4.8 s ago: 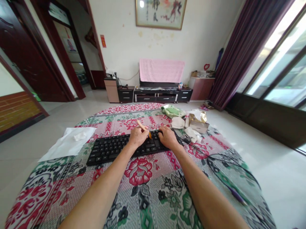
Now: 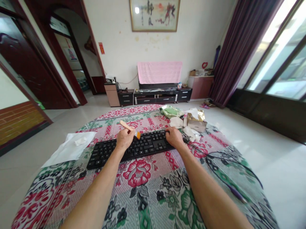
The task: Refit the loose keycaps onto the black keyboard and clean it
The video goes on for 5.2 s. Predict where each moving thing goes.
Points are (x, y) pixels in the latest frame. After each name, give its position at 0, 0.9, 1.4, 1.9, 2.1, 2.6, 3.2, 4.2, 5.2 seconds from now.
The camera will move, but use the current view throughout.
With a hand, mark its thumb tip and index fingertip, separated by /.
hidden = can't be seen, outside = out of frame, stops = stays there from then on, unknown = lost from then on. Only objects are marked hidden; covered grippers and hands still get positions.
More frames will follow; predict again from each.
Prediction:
small wooden-handled brush with orange bristles: (130, 129) (147, 127) (158, 125) (170, 124) (153, 130) (178, 125) (155, 135) (141, 142) (132, 133)
left hand: (134, 130)/(134, 129) (130, 134)/(131, 131) (123, 138)/(124, 137) (123, 138)/(125, 138) (124, 138)/(125, 138) (124, 138)/(125, 138) (123, 138)/(125, 138) (123, 139)/(124, 138) (135, 136)/(138, 133)
right hand: (167, 132)/(164, 131) (142, 133)/(140, 130) (156, 127)/(154, 127) (167, 128)/(165, 128) (152, 134)/(149, 134) (177, 130)/(174, 129) (152, 138)/(151, 141) (138, 143)/(136, 146) (157, 135)/(154, 130)

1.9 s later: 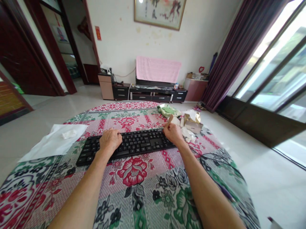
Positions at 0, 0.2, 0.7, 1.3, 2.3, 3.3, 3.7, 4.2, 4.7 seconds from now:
small wooden-handled brush with orange bristles: (169, 123) (152, 128) (176, 125) (154, 134) (139, 139) (130, 130) (141, 127) (90, 130) (117, 128)
left hand: (119, 134)/(121, 134) (119, 134)/(121, 134) (120, 134)/(120, 134) (119, 134)/(120, 133) (118, 135)/(120, 133) (133, 133)/(135, 130) (142, 129)/(145, 127) (95, 132)/(96, 130) (121, 131)/(122, 130)
right hand: (166, 127)/(163, 126) (150, 132)/(147, 131) (175, 130)/(172, 129) (152, 136)/(150, 139) (137, 141)/(134, 143) (156, 133)/(153, 128) (155, 135)/(155, 131) stops

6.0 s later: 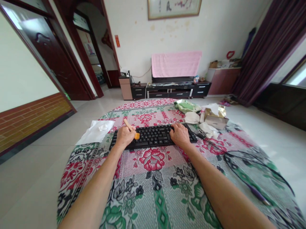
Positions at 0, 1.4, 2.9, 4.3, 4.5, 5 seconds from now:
small wooden-handled brush with orange bristles: (131, 129) (137, 132) (122, 127) (109, 126) (110, 125) (114, 120)
left hand: (134, 132)/(135, 130) (139, 135)/(140, 132) (128, 129)/(127, 131) (116, 125)/(114, 124) (116, 125)/(115, 123) (119, 121)/(117, 121)
right hand: (172, 130)/(171, 127) (182, 126)/(181, 123) (187, 127)/(185, 125) stops

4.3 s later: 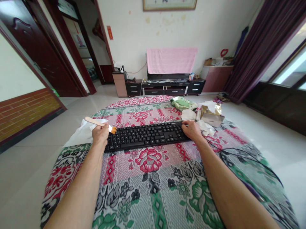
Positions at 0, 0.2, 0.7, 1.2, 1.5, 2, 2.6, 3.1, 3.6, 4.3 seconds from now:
small wooden-handled brush with orange bristles: (101, 125) (102, 123) (107, 118) (135, 119) (144, 123) (142, 122) (154, 118) (155, 118) (192, 113) (182, 115)
left hand: (109, 124)/(107, 123) (110, 124)/(108, 122) (113, 119)/(110, 120) (138, 120)/(136, 123) (145, 126)/(145, 124) (128, 127)/(131, 123) (122, 129)/(124, 125) stops
right hand: (184, 125)/(182, 123) (184, 125)/(182, 123) (186, 124)/(184, 123) (179, 122)/(175, 121) (149, 130)/(149, 120) (141, 121)/(140, 121) (155, 119)/(152, 119) (154, 116)/(152, 120) (189, 110)/(189, 112) (180, 112)/(180, 115)

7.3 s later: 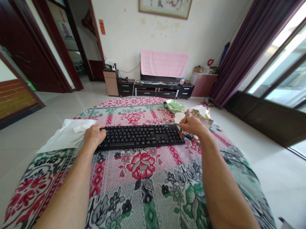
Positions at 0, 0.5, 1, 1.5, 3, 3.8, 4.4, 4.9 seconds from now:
small wooden-handled brush with orange bristles: (184, 123) (166, 130) (183, 123) (187, 125) (145, 130) (181, 123) (137, 129) (140, 127)
left hand: (104, 129)/(105, 127) (104, 129)/(105, 127) (105, 129)/(105, 128) (105, 129)/(105, 127) (105, 129)/(103, 127) (106, 129)/(103, 127) (108, 128)/(107, 125) (138, 136)/(142, 129)
right hand: (182, 125)/(181, 127) (163, 132)/(162, 134) (179, 125)/(178, 128) (183, 126)/(184, 130) (140, 133)/(141, 134) (177, 123)/(177, 126) (134, 132)/(135, 133) (135, 131)/(135, 133)

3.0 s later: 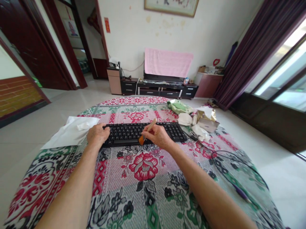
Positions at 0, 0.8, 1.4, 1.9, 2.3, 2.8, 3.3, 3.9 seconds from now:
small wooden-handled brush with orange bristles: (148, 130) (185, 124) (141, 129) (144, 126) (136, 128) (117, 124) (124, 125) (130, 126)
left hand: (108, 127)/(106, 125) (109, 127)/(106, 125) (111, 127)/(110, 124) (141, 136)/(145, 129) (140, 132)/(144, 131) (121, 128)/(121, 129) unknown
right hand: (143, 133)/(144, 134) (181, 124)/(181, 127) (137, 131)/(138, 133) (138, 131)/(139, 133) (164, 126)/(164, 125) (165, 128)/(165, 127) (165, 128)/(164, 128) (168, 126)/(167, 128)

